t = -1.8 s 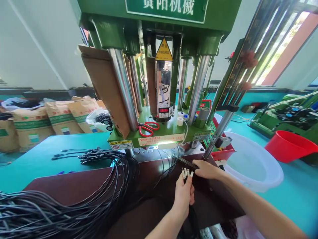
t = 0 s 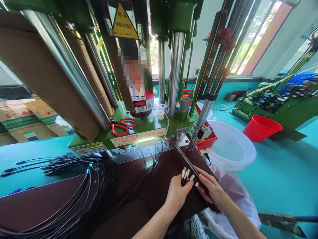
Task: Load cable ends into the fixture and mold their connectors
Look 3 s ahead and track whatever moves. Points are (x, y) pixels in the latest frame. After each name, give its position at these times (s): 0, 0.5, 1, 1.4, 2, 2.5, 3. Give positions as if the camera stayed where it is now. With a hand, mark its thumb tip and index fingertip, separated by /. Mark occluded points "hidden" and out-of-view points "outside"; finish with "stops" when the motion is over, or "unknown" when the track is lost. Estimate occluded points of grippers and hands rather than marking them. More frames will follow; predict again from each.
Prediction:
slotted metal fixture bar: (195, 173) (194, 174) (193, 174) (192, 174) (189, 174) (188, 176) (191, 171)
small bunch of black cables with metal plugs: (185, 181) (177, 177) (180, 177) (181, 178) stops
left hand: (192, 180)/(190, 184) (183, 171)/(182, 176) (188, 174)/(185, 181) (189, 174)/(184, 181) (181, 170)/(179, 175) (180, 170)/(178, 175) (174, 165)/(175, 173)
right hand: (198, 173)/(192, 166) (197, 175)/(191, 166) (197, 176)/(191, 167) (196, 178)/(189, 169) (195, 177)/(189, 169) (193, 180)/(186, 171) (197, 175)/(190, 168)

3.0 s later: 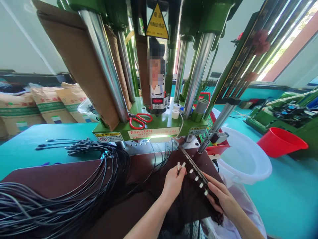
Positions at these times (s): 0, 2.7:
left hand: (183, 166)/(184, 174) (177, 178)/(178, 174)

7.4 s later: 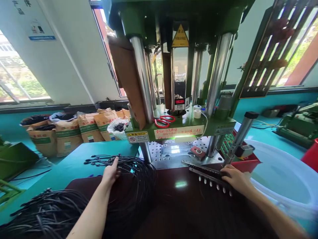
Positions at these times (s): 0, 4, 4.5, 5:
small bunch of black cables with metal plugs: (211, 194) (183, 164) (184, 160) (184, 160)
right hand: (226, 174)/(221, 172) (175, 144)/(176, 142) (179, 147)/(180, 145) (180, 145)/(180, 147)

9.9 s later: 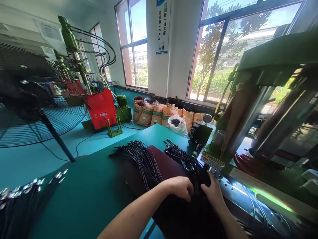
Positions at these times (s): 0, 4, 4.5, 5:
pile of black cables with molded ends: (191, 166) (184, 161) stops
white cloth: hidden (124, 226) (129, 180) (129, 180)
right hand: (203, 182)/(207, 170) (110, 215)/(106, 216) (128, 215)/(125, 220) outside

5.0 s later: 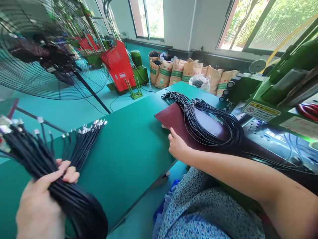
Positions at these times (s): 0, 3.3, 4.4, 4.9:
thick bundle of black cables with metal plugs: (57, 186) (317, 238) stops
left hand: (70, 169)/(65, 164) (277, 199)/outside outside outside
right hand: (170, 164)/(163, 163) outside outside outside

